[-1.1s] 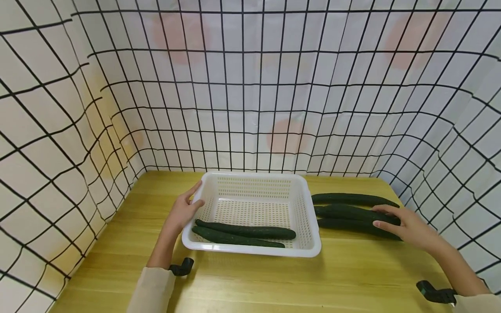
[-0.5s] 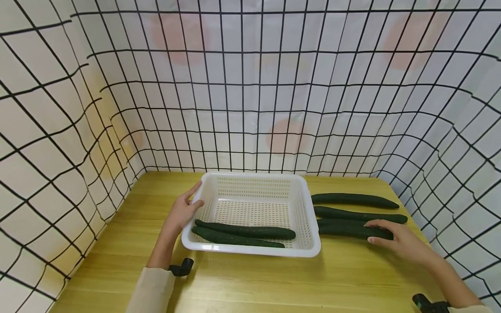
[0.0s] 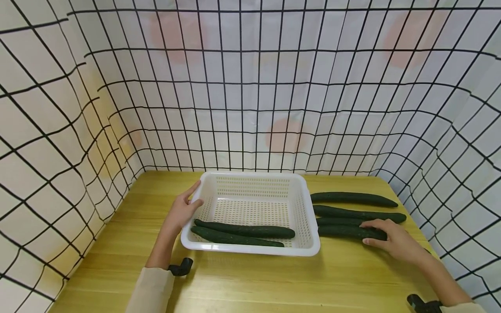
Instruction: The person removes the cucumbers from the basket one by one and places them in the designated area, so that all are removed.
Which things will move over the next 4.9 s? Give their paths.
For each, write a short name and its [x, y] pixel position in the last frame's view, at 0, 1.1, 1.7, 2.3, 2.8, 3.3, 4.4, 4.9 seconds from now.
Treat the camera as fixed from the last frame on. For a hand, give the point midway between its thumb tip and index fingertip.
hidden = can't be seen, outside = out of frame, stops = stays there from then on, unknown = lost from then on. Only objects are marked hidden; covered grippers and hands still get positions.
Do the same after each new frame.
long dark green cucumber: [245, 230] [245, 230] [245, 230] [245, 230] [245, 230] [245, 230] [244, 222] [247, 215]
right hand: [364, 232] [333, 202] [295, 201] [268, 209] [261, 215] [264, 227] [259, 220] [260, 214]

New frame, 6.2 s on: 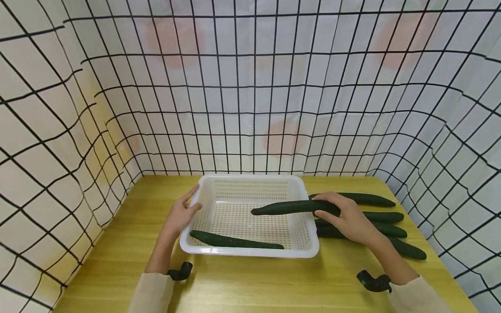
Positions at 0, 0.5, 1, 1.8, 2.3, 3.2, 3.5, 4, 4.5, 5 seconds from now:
long dark green cucumber: [305, 206] [333, 210] [367, 221] [371, 244] [371, 246] [370, 246] [372, 250] stops
right hand: [317, 206] [345, 211] [377, 221] [374, 243] [370, 245] [364, 242] [349, 225] [312, 208] [274, 214] [252, 225]

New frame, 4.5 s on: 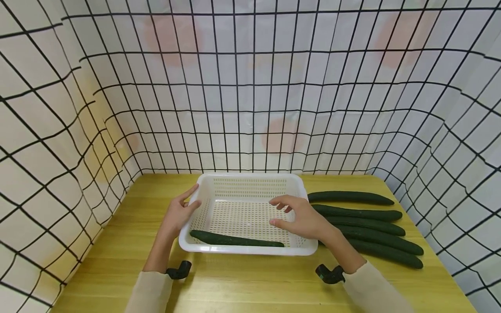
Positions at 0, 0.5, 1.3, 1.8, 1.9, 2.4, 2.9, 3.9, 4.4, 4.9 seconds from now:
long dark green cucumber: [236, 241] [236, 241] [236, 241] [238, 240] [238, 239] [239, 236] [246, 224] [325, 203] [360, 218] [364, 246]
right hand: [273, 212] [251, 223] [242, 238] [244, 241] [245, 240] [244, 234] [249, 223] [325, 203] [362, 219] [362, 244]

